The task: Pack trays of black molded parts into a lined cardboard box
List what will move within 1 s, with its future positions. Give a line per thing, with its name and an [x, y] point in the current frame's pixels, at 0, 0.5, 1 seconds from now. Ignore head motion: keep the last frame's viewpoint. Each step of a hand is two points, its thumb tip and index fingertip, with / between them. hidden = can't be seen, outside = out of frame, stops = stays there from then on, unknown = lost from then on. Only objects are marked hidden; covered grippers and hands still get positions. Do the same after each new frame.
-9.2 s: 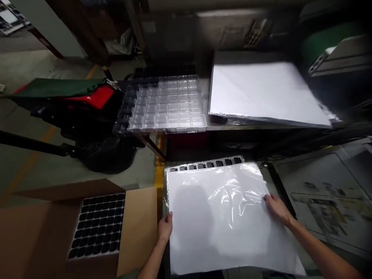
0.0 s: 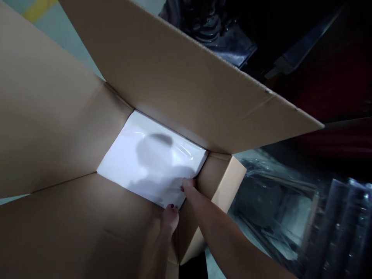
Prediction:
white sheet in clear plastic film: [152, 160] [155, 170] outside
left hand: [174, 206]/[175, 208] [143, 210]/[143, 207] [224, 243]/[213, 236]

